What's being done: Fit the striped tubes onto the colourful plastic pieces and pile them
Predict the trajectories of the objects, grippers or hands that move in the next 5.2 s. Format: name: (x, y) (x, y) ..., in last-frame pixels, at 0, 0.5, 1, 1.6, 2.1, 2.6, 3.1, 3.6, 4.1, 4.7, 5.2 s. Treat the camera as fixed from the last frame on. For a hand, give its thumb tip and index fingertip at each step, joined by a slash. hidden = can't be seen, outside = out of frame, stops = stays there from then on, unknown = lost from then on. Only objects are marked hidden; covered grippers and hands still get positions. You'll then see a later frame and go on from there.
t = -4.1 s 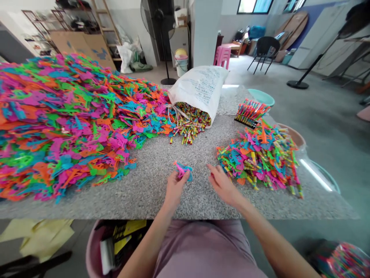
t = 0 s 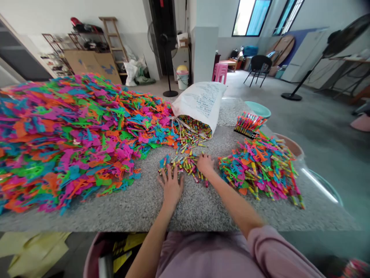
small bundle of striped tubes: hidden hidden (211, 183) (206, 177) (217, 182) (210, 178) (209, 187) (183, 182) (203, 177) (207, 183) (204, 185)
left hand: (182, 177)/(176, 166) (195, 183)/(198, 173) (195, 178)/(190, 171) (193, 175)/(195, 171) (202, 172)/(204, 167) unknown
right hand: (198, 159)/(200, 156) (214, 185)/(210, 175) (216, 188)/(214, 185) (205, 184)/(203, 186) (215, 183)/(213, 186) (204, 179)/(208, 184) (202, 185)/(204, 183) (186, 186)/(182, 186) (196, 177)/(195, 178) (200, 183)/(201, 177) (198, 186)/(197, 181)

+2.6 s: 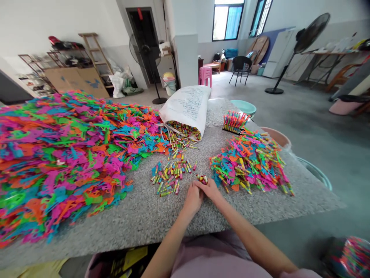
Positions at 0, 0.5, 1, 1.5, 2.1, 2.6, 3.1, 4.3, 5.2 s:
small bundle of striped tubes: (202, 180) (202, 189) (176, 187) (195, 180) (200, 185) (196, 188) (199, 184) (210, 204) (206, 190)
green and pink plastic piece: hidden hidden hidden hidden hidden (153, 183) (183, 190) (192, 198) hidden
right hand: (196, 182)/(201, 186) (195, 188)/(197, 185) (180, 191)/(176, 192) (188, 181)/(188, 182) (193, 187)/(194, 180) (190, 190)/(189, 185) (190, 189)/(194, 188) (209, 209)/(201, 199) (206, 190)/(203, 185)

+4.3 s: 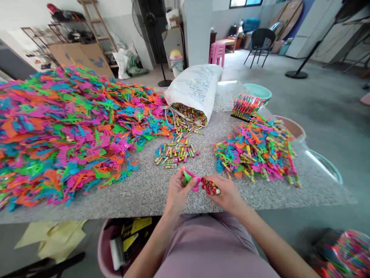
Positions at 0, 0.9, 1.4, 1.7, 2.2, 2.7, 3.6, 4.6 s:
small bundle of striped tubes: (210, 187) (207, 174) (184, 152) (183, 155) (200, 161) (216, 171) (232, 174) (206, 171)
blue plastic piece: (160, 151) (152, 149) (148, 148) (151, 152) (181, 161) (191, 168) hidden hidden
left hand: (198, 178)/(192, 177) (165, 153)/(163, 149) (148, 147)/(146, 146) (152, 147)/(146, 145) (186, 167)/(183, 158) (198, 169)/(194, 169) (195, 167)/(185, 157) (190, 176)/(184, 171)
right hand: (208, 191)/(200, 182) (207, 174)/(203, 169) (182, 152)/(183, 152) (178, 158)/(180, 154) (190, 164)/(193, 161) (206, 173)/(207, 169) (227, 175)/(228, 173) (195, 174)/(194, 169)

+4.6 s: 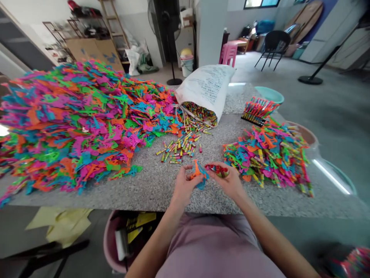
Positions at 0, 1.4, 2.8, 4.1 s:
small bundle of striped tubes: (219, 171) (233, 188) (199, 185) (222, 181)
orange and blue plastic piece: (199, 175) (206, 176) hidden hidden
green and blue plastic piece: hidden hidden (172, 188) (199, 181)
orange and green plastic piece: hidden hidden (155, 185) (154, 174)
left hand: (203, 175)/(195, 169) (210, 181)/(208, 177) (176, 184)/(163, 175) (205, 179)/(202, 176)
right hand: (208, 173)/(207, 168) (225, 187)/(220, 185) (194, 186)/(194, 184) (212, 181)/(210, 177)

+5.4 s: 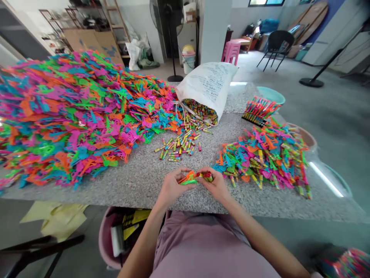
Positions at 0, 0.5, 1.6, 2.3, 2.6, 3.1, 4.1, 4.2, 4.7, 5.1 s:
small bundle of striped tubes: (206, 177) (219, 177) (222, 179) (219, 187) (247, 169) (225, 174) (210, 175) (212, 175) (216, 183) (257, 160)
orange and green plastic piece: (188, 178) (196, 175) (199, 172) (204, 176) (230, 158) hidden hidden hidden hidden hidden
orange and pink plastic piece: hidden hidden hidden hidden hidden (131, 163) (189, 179) (192, 180) (198, 181) hidden
green and orange plastic piece: hidden hidden hidden hidden hidden hidden (145, 172) (145, 172) (145, 172) (152, 177)
blue and orange plastic piece: hidden hidden hidden hidden hidden hidden (136, 170) (136, 170) (136, 170) (149, 171)
left hand: (196, 186)/(192, 173) (197, 173)/(195, 172) (202, 174)/(198, 172) (208, 177)/(205, 177) (189, 168)/(179, 155) (139, 166)/(132, 162) (190, 176)/(189, 175) (194, 176)/(193, 176) (201, 178)/(200, 179) (160, 168)/(146, 161)
right hand: (197, 177)/(197, 175) (209, 176)/(208, 173) (213, 177)/(211, 171) (212, 185)/(210, 184) (241, 167)/(240, 162) (220, 172)/(220, 162) (204, 177)/(206, 170) (207, 178)/(208, 171) (210, 185)/(207, 180) (251, 158)/(252, 152)

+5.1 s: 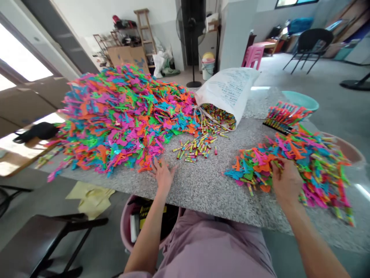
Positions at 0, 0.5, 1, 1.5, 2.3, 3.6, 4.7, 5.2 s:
small bundle of striped tubes: (278, 168) (220, 181) (208, 180) (236, 177) (240, 178) (221, 175) (239, 180) (241, 186)
green and orange plastic piece: (171, 171) (179, 179) (199, 179) (220, 169) (226, 169) hidden hidden hidden
blue and orange plastic piece: (168, 166) (178, 169) (180, 170) (180, 170) (180, 170) (198, 170) (219, 176) (219, 176)
left hand: (177, 165)/(165, 158) (184, 182)/(176, 169) (200, 179)/(196, 169) (217, 171)/(214, 169) (222, 173)/(218, 170) (205, 172)/(203, 167) (223, 177)/(217, 174) (225, 178)/(219, 177)
right hand: (271, 165)/(273, 159) (218, 181)/(215, 177) (204, 181)/(204, 179) (229, 177)/(229, 171) (234, 178)/(228, 173) (208, 178)/(210, 167) (233, 177)/(232, 174) (227, 183)/(226, 181)

